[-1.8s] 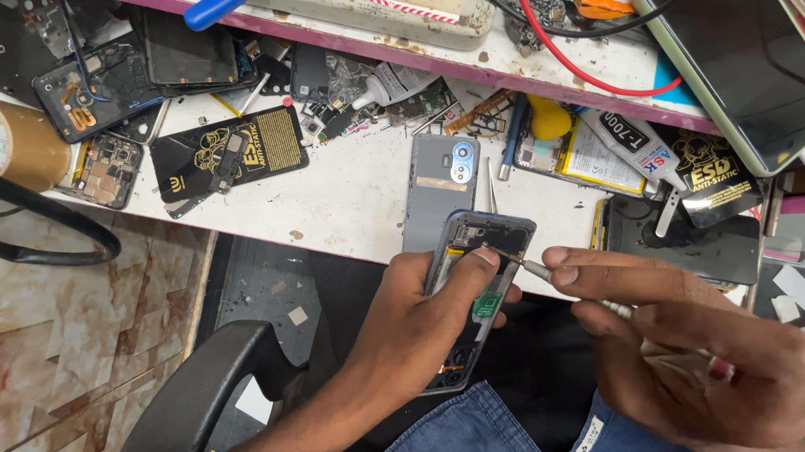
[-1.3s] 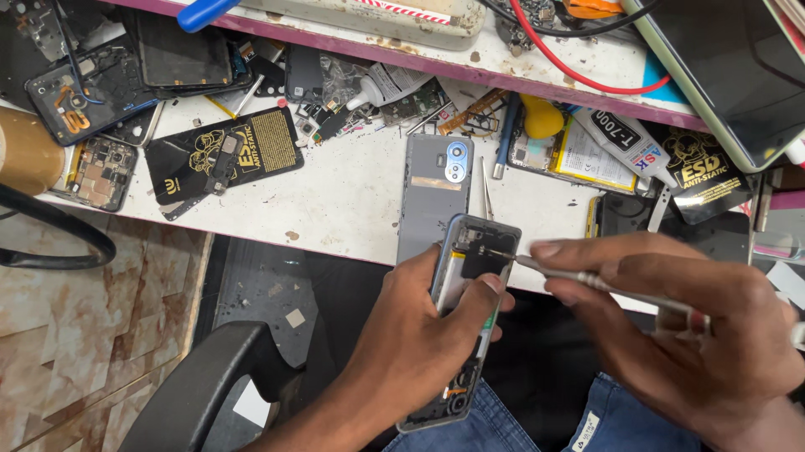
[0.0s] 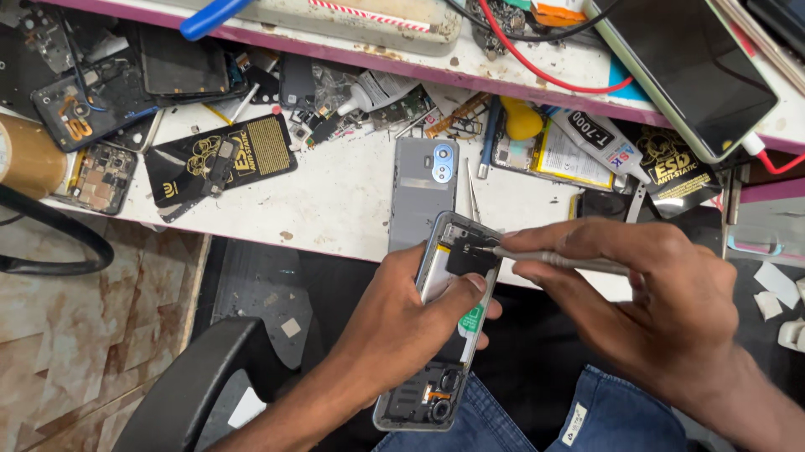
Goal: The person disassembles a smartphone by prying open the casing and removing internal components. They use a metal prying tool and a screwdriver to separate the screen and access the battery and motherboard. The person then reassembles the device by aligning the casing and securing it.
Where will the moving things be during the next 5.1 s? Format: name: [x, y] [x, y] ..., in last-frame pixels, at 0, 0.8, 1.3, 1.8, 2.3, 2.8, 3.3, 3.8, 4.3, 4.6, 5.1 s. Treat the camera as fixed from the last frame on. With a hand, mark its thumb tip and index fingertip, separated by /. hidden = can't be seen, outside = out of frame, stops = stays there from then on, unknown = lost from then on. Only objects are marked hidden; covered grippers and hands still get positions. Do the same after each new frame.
opened smartphone with exposed battery: [443, 321] [376, 256] [379, 258] [385, 262] [412, 280] [422, 287] [423, 288] [422, 286] [424, 288] [428, 290] [430, 291]
silver precision screwdriver with red cap: [572, 261] [527, 210] [484, 218] [517, 203] [559, 190] [539, 199] [542, 200] [546, 199] [585, 208] [583, 247] [570, 254]
left hand: [480, 276]/[489, 277] [390, 190]/[406, 191] [390, 186]/[417, 196] [400, 198]/[423, 205] [444, 241]/[453, 237] [458, 242]/[465, 246] [435, 211]/[464, 240] [447, 226]/[468, 244] [454, 224]/[470, 247] [456, 231]/[471, 252] [462, 239]/[475, 254]
right hand: [526, 270]/[577, 226] [522, 209]/[546, 197] [489, 222]/[492, 211] [524, 201]/[537, 187] [581, 177]/[582, 160] [564, 187]/[565, 171] [563, 191]/[567, 174] [567, 189]/[574, 173] [595, 204]/[626, 182] [582, 243]/[627, 221] [570, 259]/[607, 237]

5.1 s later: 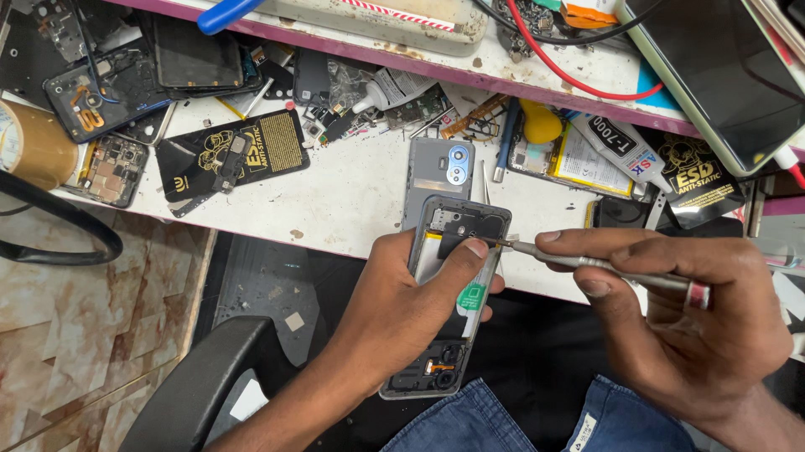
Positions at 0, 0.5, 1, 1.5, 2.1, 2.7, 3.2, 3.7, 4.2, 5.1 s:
opened smartphone with exposed battery: [447, 296] [448, 297] [455, 313] [455, 316] [454, 317] [456, 324] [456, 327] [451, 326] [409, 282] [375, 253]
silver precision screwdriver with red cap: [595, 265] [588, 269] [581, 273] [589, 267] [582, 262] [581, 285] [603, 272] [586, 268] [620, 231] [508, 235]
left hand: [482, 245]/[492, 260] [481, 245]/[492, 260] [491, 261]/[493, 285] [498, 262]/[502, 282] [493, 260]/[500, 277] [497, 272]/[506, 282] [501, 277]/[503, 288] [492, 274]/[499, 280] [443, 214]/[451, 233] [396, 175]/[414, 192]
right hand: [595, 270]/[636, 250] [585, 279]/[632, 258] [544, 287]/[609, 249] [559, 287]/[634, 232] [554, 295]/[609, 252] [550, 290]/[596, 301] [570, 273]/[647, 264] [553, 278]/[617, 256] [593, 222]/[649, 214] [501, 241]/[516, 226]

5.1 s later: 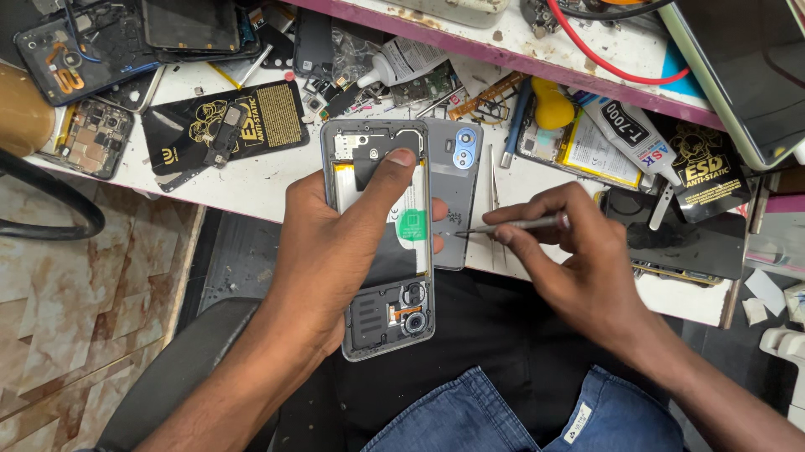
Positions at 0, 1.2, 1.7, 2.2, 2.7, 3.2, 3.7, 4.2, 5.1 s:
opened smartphone with exposed battery: [381, 239] [434, 294] [434, 293] [435, 291] [438, 291] [444, 295] [442, 302] [442, 309] [444, 312]
silver precision screwdriver with red cap: [516, 226] [582, 198] [586, 199] [589, 197] [610, 203] [602, 244] [592, 246] [599, 252] [597, 258]
left hand: [409, 156]/[423, 176] [481, 222]/[492, 244] [480, 222]/[490, 243] [479, 222]/[488, 244] [479, 229]/[487, 248] [487, 252]/[488, 264] [484, 259]/[490, 263] [490, 263]/[494, 267] [492, 264]/[496, 270]
right hand: [508, 232]/[526, 217] [603, 185]/[606, 175] [603, 188]/[608, 172] [605, 189]/[617, 173] [614, 198]/[658, 179] [566, 281]/[648, 227] [564, 266]/[632, 217] [563, 264]/[632, 226] [554, 261]/[620, 234]

